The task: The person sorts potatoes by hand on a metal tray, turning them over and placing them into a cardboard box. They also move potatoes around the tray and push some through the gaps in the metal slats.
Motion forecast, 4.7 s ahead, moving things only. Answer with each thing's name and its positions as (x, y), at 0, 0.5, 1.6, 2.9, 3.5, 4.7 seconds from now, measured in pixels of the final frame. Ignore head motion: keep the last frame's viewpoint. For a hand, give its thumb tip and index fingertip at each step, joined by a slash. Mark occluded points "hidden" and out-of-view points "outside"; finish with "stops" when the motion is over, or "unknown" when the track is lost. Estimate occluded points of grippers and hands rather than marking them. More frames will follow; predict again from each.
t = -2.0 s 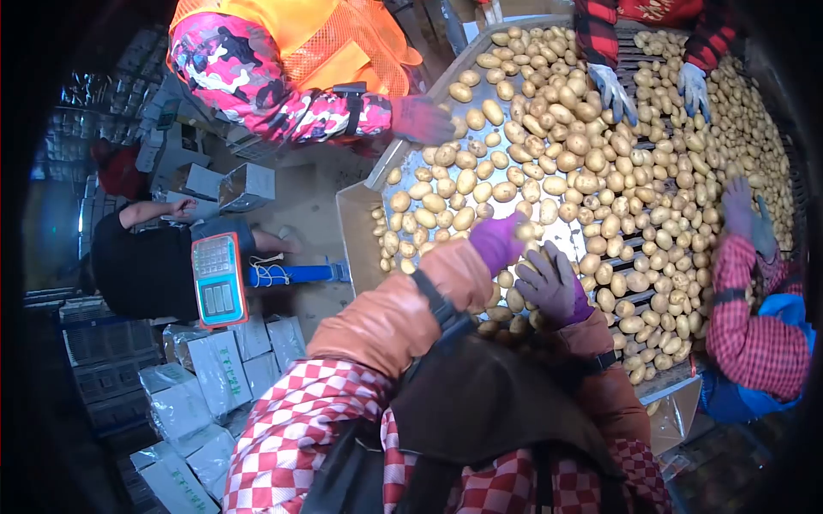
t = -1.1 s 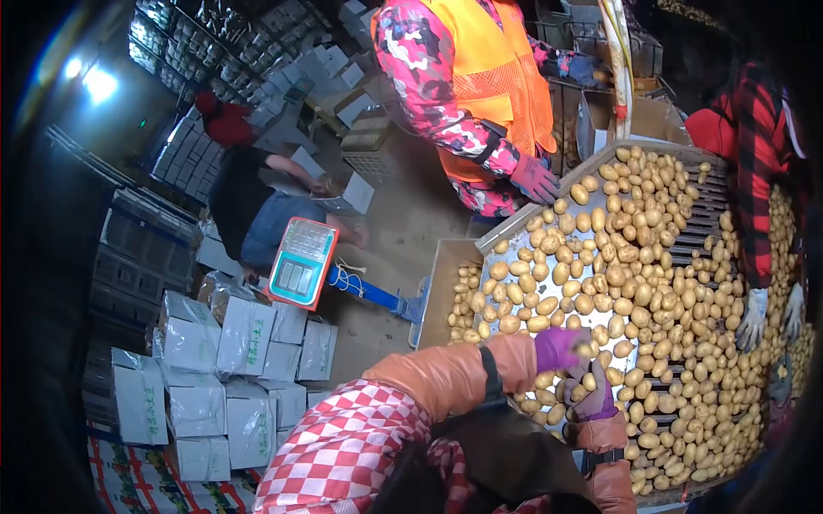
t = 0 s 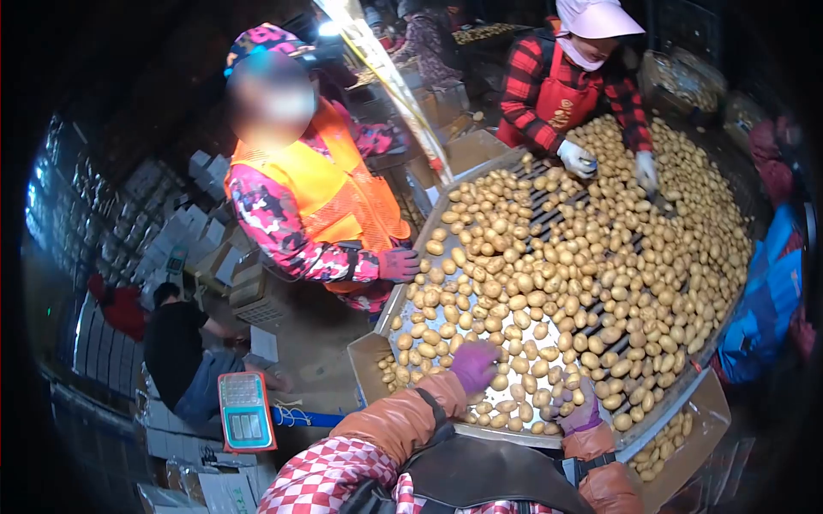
small yellow potato: (577, 397) (614, 441) hidden outside hidden hidden
small yellow potato: (566, 409) (599, 445) (654, 485) outside hidden hidden
left hand: (495, 373)/(499, 357) (512, 400)/(519, 366) (512, 401)/(523, 364) (509, 395)/(521, 363) (503, 397)/(518, 368) (470, 398)/(474, 384)
right hand: (585, 374)/(567, 378) (629, 425)/(615, 427) (677, 477)/(683, 464) outside/(646, 512) outside (571, 397)/(566, 394)

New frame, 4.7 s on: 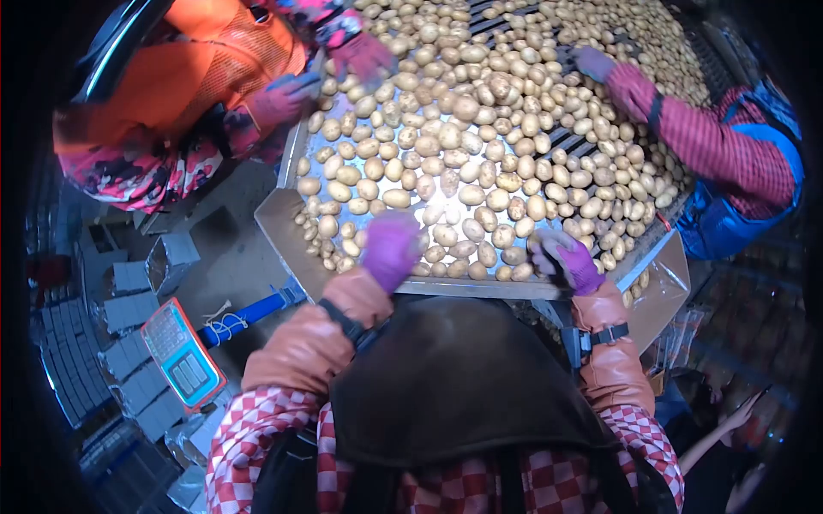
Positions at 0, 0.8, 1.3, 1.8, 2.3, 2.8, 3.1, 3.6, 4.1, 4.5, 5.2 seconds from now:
blemished tan potato: hidden hidden (454, 183) (553, 230) (550, 235) (571, 273) (634, 325) hidden hidden hidden hidden
oval yellow potato: hidden hidden hidden hidden hidden (567, 236) (643, 304) hidden hidden hidden hidden
left hand: (420, 248)/(421, 229) (456, 196)/(460, 183) (466, 196)/(453, 172) (450, 166)/(444, 155) (445, 142)/(451, 111) (553, 255)/(565, 223) (478, 147)/(471, 121) (443, 233)/(448, 197) (408, 226)/(389, 196) (393, 243)/(387, 215) (341, 225)/(325, 195)
right hand: (549, 243)/(538, 236) (483, 250)/(480, 223) (521, 210)/(508, 198) (545, 231)/(543, 203) (537, 237)/(534, 203) (579, 244)/(549, 236) (659, 316)/(652, 301) (622, 279)/(623, 260) (595, 239)/(583, 227) (557, 215)/(545, 202) (521, 202)/(534, 177)

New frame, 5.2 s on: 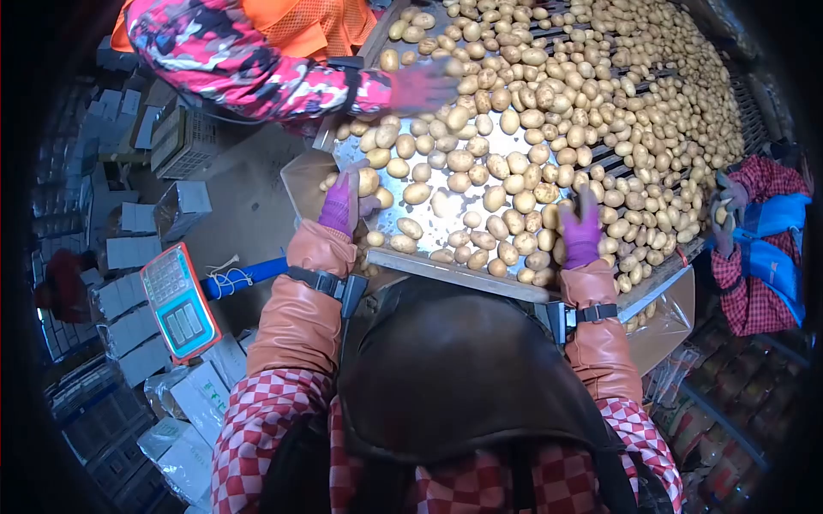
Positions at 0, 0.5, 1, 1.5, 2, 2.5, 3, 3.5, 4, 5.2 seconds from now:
blemished tan potato: hidden hidden hidden hidden hidden hidden hidden (535, 258) (577, 254) hidden
left hand: (375, 196)/(365, 163) (390, 165)/(387, 149) (435, 249)/(448, 222) (386, 186)/(379, 166) (480, 203)/(489, 175) (504, 208)/(514, 181) (508, 240)/(523, 210) (449, 214)/(454, 196) (503, 229)/(507, 216) (581, 283)/(591, 267)
right hand: (556, 209)/(572, 187) (528, 233)/(532, 214) (560, 233)/(564, 213) (548, 209)/(547, 191) (576, 267)/(584, 246) (639, 296)/(628, 280) (555, 255)/(554, 249) (531, 267)/(541, 254) (562, 271)/(577, 237) (644, 410)/(645, 396)

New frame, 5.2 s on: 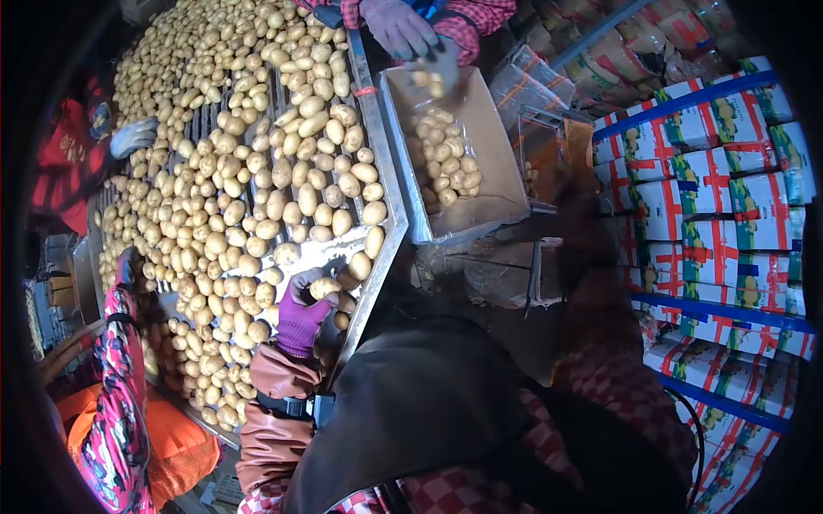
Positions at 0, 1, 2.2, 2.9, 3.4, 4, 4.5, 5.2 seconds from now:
oval yellow potato: (324, 288) (547, 117) hidden hidden hidden hidden hidden hidden
left hand: (331, 297)/(319, 277) (275, 337)/(263, 315) (273, 420)/(261, 417) (251, 395)/(233, 392) (228, 324)/(197, 317) (286, 392)/(264, 379) (238, 388)/(224, 385) (280, 403)/(262, 394)
right hand: (552, 168)/(534, 163) (512, 141)/(511, 142) (259, 306)/(231, 288) (272, 263)/(248, 244) (286, 337)/(270, 330) (217, 263)/(203, 247) (283, 345)/(267, 341) (298, 329)/(292, 327)

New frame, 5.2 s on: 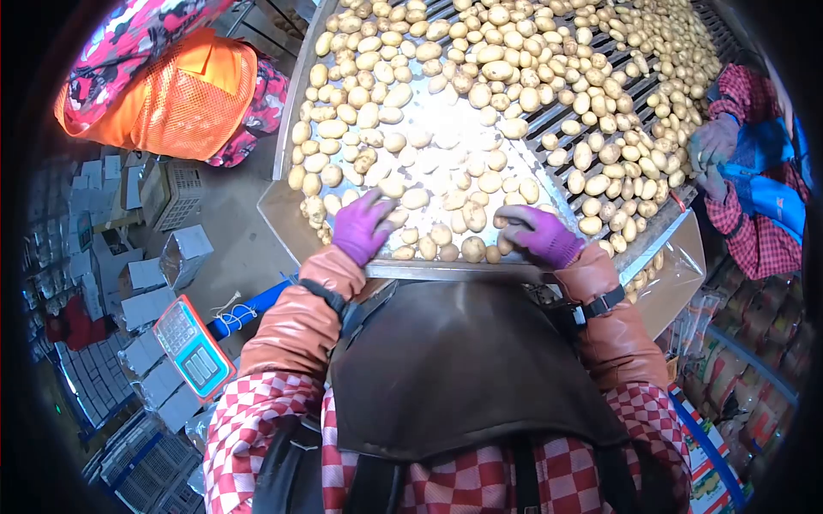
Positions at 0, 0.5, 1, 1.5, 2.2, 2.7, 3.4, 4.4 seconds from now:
oblong yellow potato: hidden hidden (532, 224) (563, 232) (584, 264) (618, 275) (657, 288) hidden
pale oval potato: hidden hidden hidden hidden (583, 235) (624, 247) (672, 263) hidden
left hand: (390, 223)/(393, 199) (362, 167)/(358, 151) (491, 145)/(483, 130) (513, 112)/(515, 95) (516, 179)/(513, 167) (441, 214)/(455, 178) (407, 142)/(399, 119) (463, 208)/(465, 176)
right hand: (514, 231)/(507, 220) (517, 234)/(511, 211) (525, 220)/(520, 189) (570, 221)/(563, 203) (600, 238)/(583, 227) (599, 203)/(611, 184) (677, 264)/(660, 246) (521, 197)/(506, 183)

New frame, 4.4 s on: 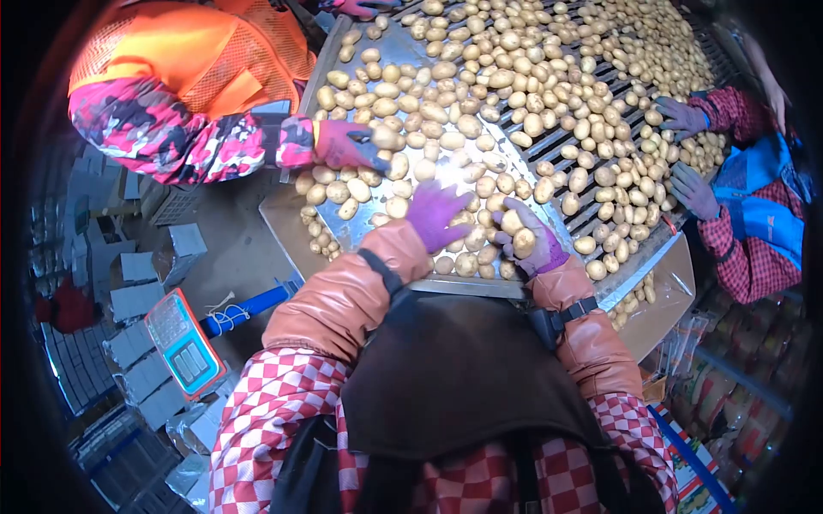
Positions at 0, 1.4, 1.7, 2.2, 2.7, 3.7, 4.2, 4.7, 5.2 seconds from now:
oval tan potato: (523, 242) (513, 265) (560, 264) (575, 269) (577, 265) hidden hidden hidden hidden
plump yellow potato: (512, 221) hidden (554, 243) (572, 249) (569, 242) hidden hidden hidden hidden
left hand: (466, 223)/(470, 192) (461, 213)/(453, 193) (491, 175)/(485, 141) (467, 253)/(479, 213) (425, 192)/(421, 159) (468, 246)/(479, 225) (435, 246)/(441, 224) (463, 238)/(475, 209) (463, 239)/(477, 206)
right hand: (523, 215)/(508, 201) (504, 247)/(494, 226) (571, 229)/(544, 228) (592, 243)/(571, 223) (590, 241)/(573, 214) (643, 276)/(639, 262) (610, 215)/(621, 209) (705, 320)/(713, 314) (681, 281)/(696, 278)

